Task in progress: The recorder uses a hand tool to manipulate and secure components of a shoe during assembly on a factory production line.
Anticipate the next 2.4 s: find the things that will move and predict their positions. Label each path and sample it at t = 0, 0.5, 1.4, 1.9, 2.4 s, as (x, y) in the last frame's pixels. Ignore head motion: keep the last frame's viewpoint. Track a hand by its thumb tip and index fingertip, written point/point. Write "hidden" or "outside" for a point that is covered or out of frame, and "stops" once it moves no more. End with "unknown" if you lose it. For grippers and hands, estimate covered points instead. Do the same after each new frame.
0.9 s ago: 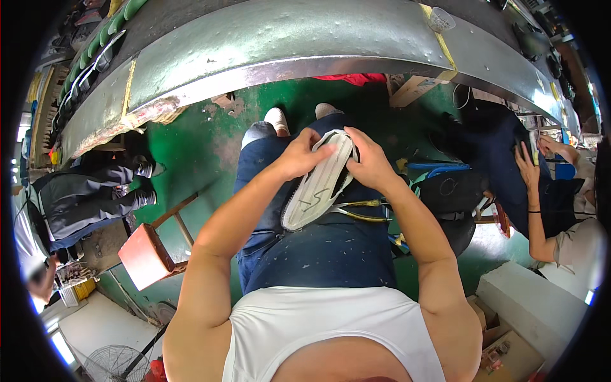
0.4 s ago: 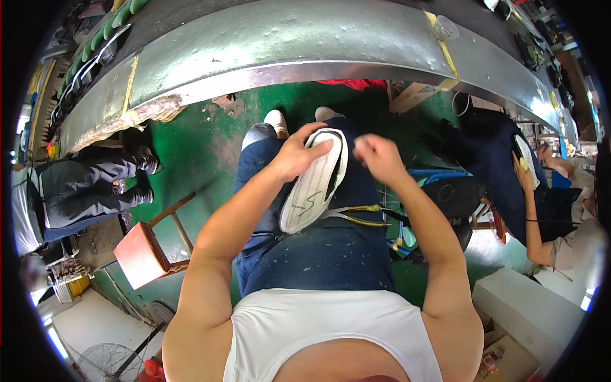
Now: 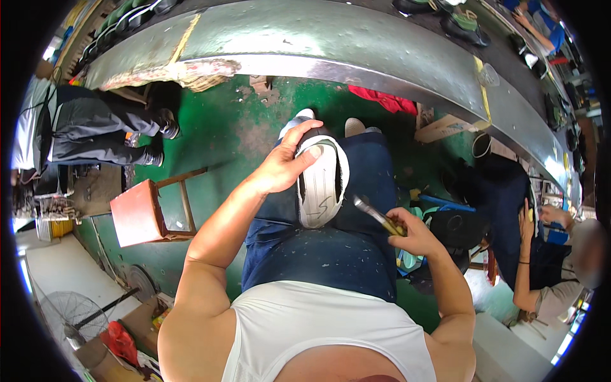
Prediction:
shoe with white insole: (321, 180) (314, 179) (319, 181) (319, 173) (332, 173)
yellow-handled pliers: (381, 219) (346, 179) (348, 178) (357, 154) (364, 165)
left hand: (319, 153)/(321, 123) (309, 147)/(314, 123) (314, 148)/(316, 126) (309, 152)/(304, 126) (312, 169)/(297, 148)
right hand: (389, 237)/(386, 219) (348, 188)/(339, 185) (359, 197)/(365, 190) (337, 180)/(353, 169) (350, 186)/(351, 175)

